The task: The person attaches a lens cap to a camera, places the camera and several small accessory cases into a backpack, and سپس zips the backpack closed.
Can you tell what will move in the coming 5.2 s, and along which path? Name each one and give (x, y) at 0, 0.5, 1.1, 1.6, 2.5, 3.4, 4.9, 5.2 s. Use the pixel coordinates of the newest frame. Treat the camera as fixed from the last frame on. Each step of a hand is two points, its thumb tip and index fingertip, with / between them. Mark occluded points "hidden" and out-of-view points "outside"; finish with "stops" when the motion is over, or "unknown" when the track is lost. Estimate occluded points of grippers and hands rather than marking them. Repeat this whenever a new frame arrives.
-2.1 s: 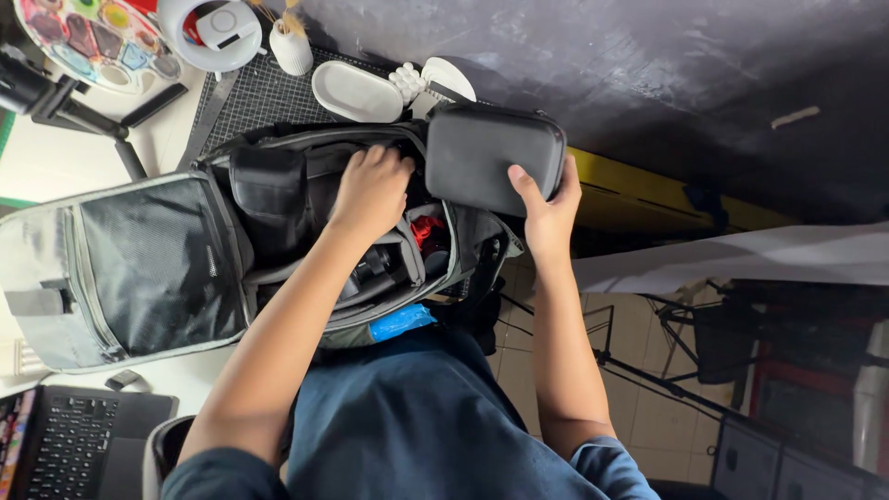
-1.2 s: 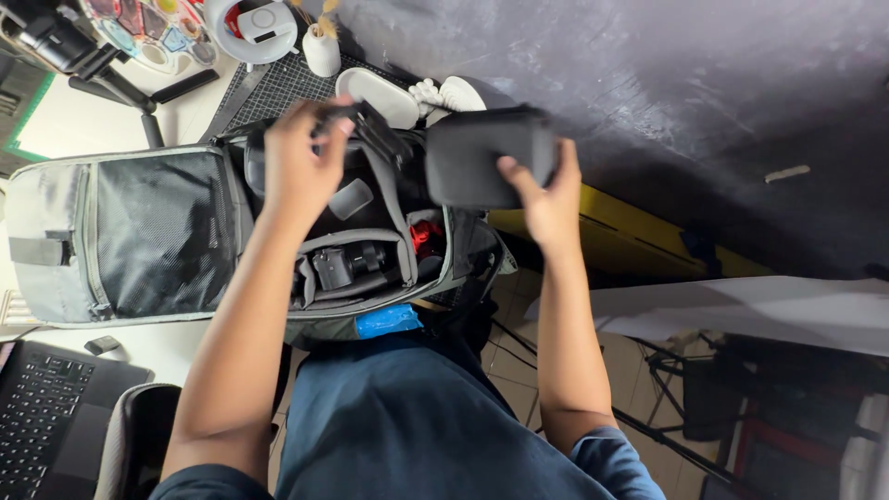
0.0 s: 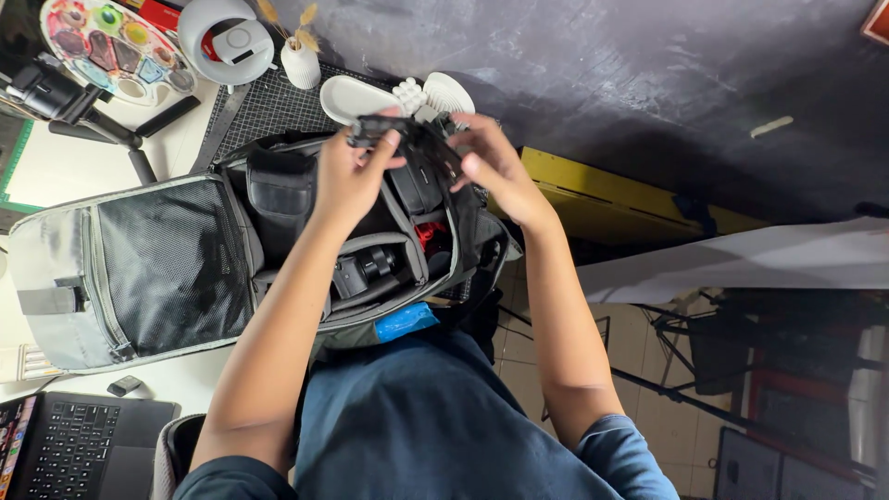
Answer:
black folding mounting bracket: (410, 136) (435, 204) (481, 206) (473, 216) (441, 222) (433, 220) (326, 254) (241, 317)
black lens hood: hidden hidden hidden hidden hidden hidden (246, 296) (123, 303)
left hand: (394, 134)/(397, 116) (434, 219)/(445, 191) (451, 254)/(441, 219) (435, 235)/(428, 206) (431, 223)/(429, 212) (399, 190)/(405, 173) (213, 292)/(203, 286) (82, 299)/(50, 305)
right hand: (475, 149)/(468, 113) (463, 221)/(459, 184) (499, 212)/(506, 193) (473, 227)/(484, 206) (434, 239)/(439, 205) (426, 241)/(443, 203) (346, 266)/(323, 222) (255, 331)/(213, 300)

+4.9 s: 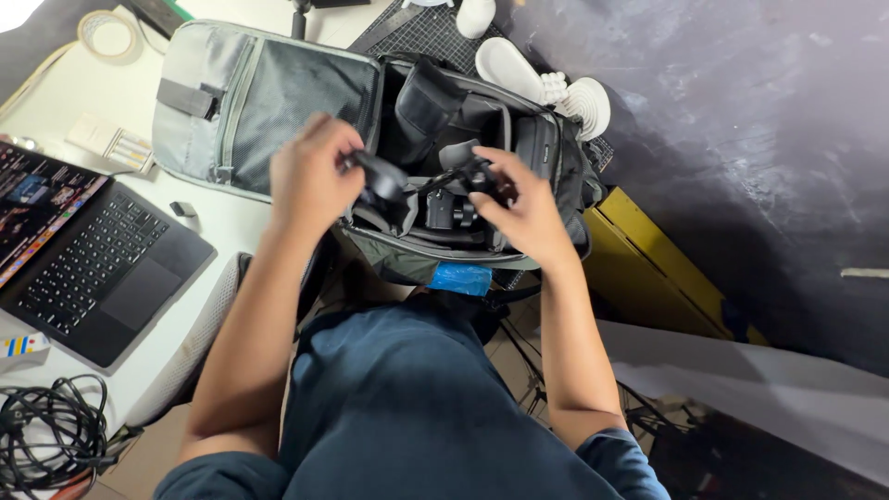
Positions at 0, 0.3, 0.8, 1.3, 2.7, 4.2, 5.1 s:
black folding mounting bracket: (472, 176) (365, 193) (362, 199) (404, 202) stops
black lens hood: (378, 178) (311, 122) (378, 141) (547, 209) (480, 241) (519, 218) (490, 221)
black camera with lens: (451, 210) (451, 210) (451, 210) hidden (453, 226) (472, 214) (460, 216)
left hand: (355, 160)/(353, 150) (285, 101)/(266, 91) (358, 122)/(346, 109) (530, 198)/(537, 187) (465, 224)/(467, 202) (455, 235)/(465, 190) (454, 238)/(471, 195)
right hand: (477, 197)/(481, 150) (366, 212)/(351, 166) (363, 225)/(367, 180) (543, 223)/(543, 207) (488, 245)/(490, 240) (531, 212)/(545, 232) (485, 237)/(505, 201)

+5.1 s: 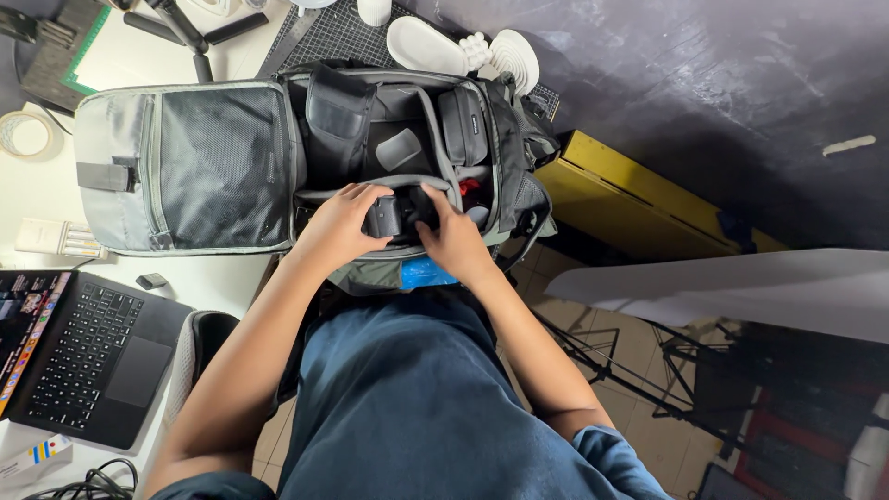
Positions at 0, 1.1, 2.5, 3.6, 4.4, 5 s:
long black fabric pouch: (338, 118) (338, 118) (320, 114) (136, 72) (340, 77) (365, 153)
small translucent plastic box: (399, 149) (399, 149) (377, 154) (413, 108) (472, 181) (459, 181)
left hand: (387, 242)/(388, 194) (396, 242)/(389, 191) (344, 141)/(286, 100) (135, 88)/(137, 59) (362, 103)/(326, 42) (371, 191)/(363, 119)
right hand: (421, 229)/(430, 187) (414, 224)/(423, 192) (393, 171)/(378, 147) (403, 104)/(413, 76) (463, 204)/(476, 184) (451, 198)/(455, 171)

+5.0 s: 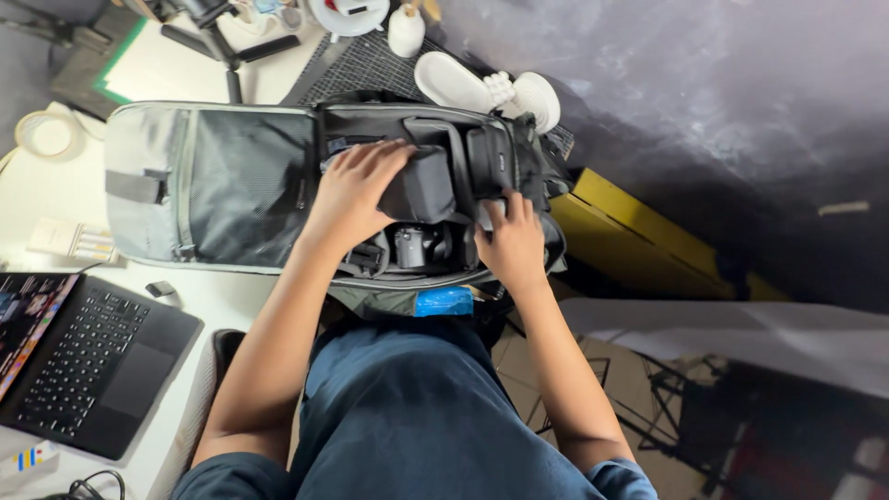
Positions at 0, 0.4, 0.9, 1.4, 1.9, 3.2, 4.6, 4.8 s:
long black fabric pouch: (406, 181) (406, 183) (396, 181) (383, 184) stops
gray-green camera backpack with hinged flap: (320, 194) (320, 194) (320, 194) (320, 194) (304, 194) (432, 193) (309, 193) (314, 194)
left hand: (404, 215)/(407, 148) (409, 210)/(415, 146) (403, 216)/(378, 148) (222, 160)/(167, 157) (171, 233)/(182, 235) (469, 222)/(468, 168) (153, 235)/(32, 281) (282, 197)/(195, 186)
right hand: (478, 227)/(485, 202) (416, 184)/(438, 142) (424, 190)/(440, 148) (405, 200)/(402, 159) (389, 198)/(394, 171) (514, 186)/(517, 155) (462, 187)/(494, 140) (467, 181)/(501, 134)

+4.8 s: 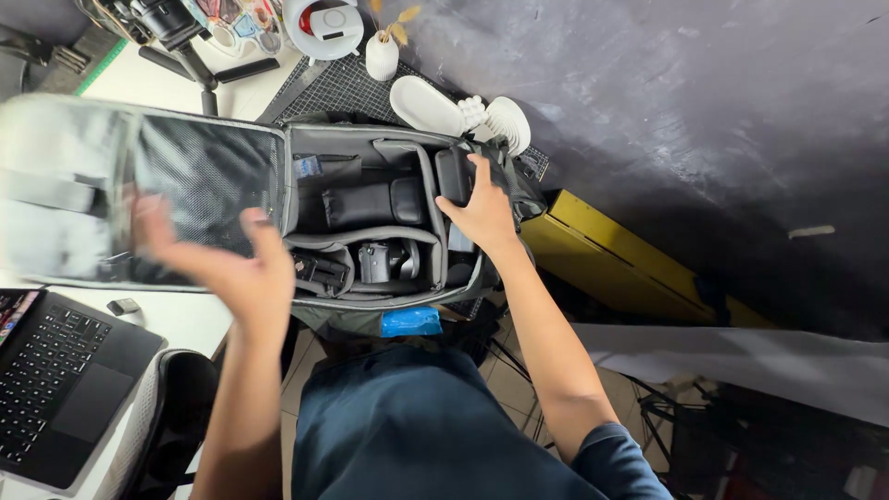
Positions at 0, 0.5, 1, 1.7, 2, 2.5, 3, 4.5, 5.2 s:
black hard-shell zip case: (454, 174) (554, 151) (502, 181) (509, 152) (479, 161) (469, 155) (325, 167) (343, 194) (343, 194)
long black fabric pouch: (374, 204) (374, 204) (374, 204) (374, 204) (374, 204) (381, 213) (374, 224) (379, 215) (379, 215)
gray-green camera backpack with hinged flap: (289, 215) (310, 220) (310, 220) (310, 220) (310, 220) (310, 220) (310, 220) (313, 228) (408, 223)
left hand: (249, 217)/(159, 205) (433, 232)/(432, 210) (434, 137)/(486, 155) (459, 204)/(440, 177) (448, 202)/(434, 175) (420, 203)/(411, 166) (378, 229)/(362, 201) (203, 275)/(203, 309) (424, 273)/(399, 271)
right hand: (440, 203)/(473, 157) (614, 166)/(618, 152) (499, 251)/(517, 191) (481, 180)/(550, 121) (462, 201)/(495, 132) (462, 200)/(489, 128) (360, 191)/(317, 145) (442, 170)/(443, 158) (533, 152)/(536, 144)

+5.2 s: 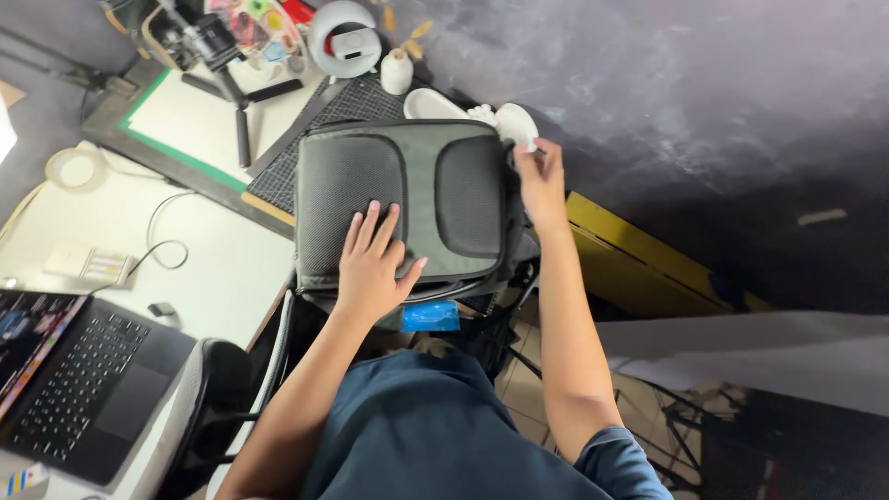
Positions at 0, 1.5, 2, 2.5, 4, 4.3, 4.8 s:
black hard-shell zip case: (335, 168) (335, 168) (337, 172) (494, 66) (334, 93) (342, 114) (360, 115)
gray-green camera backpack with hinged flap: (406, 211) (326, 217) (297, 224) (372, 217) stops
left hand: (422, 259)/(398, 258) (213, 193)/(231, 145) (70, 299)/(80, 255) (293, 222)/(313, 201) (373, 208)/(344, 169) (373, 205)/(345, 166) (387, 209)/(348, 166)
right hand: (527, 145)/(532, 138) (474, 103)/(392, 97) (361, 199)/(357, 147) (511, 68)/(536, 58) (353, 119)/(357, 72) (356, 136)/(362, 99) (292, 153)/(313, 139)

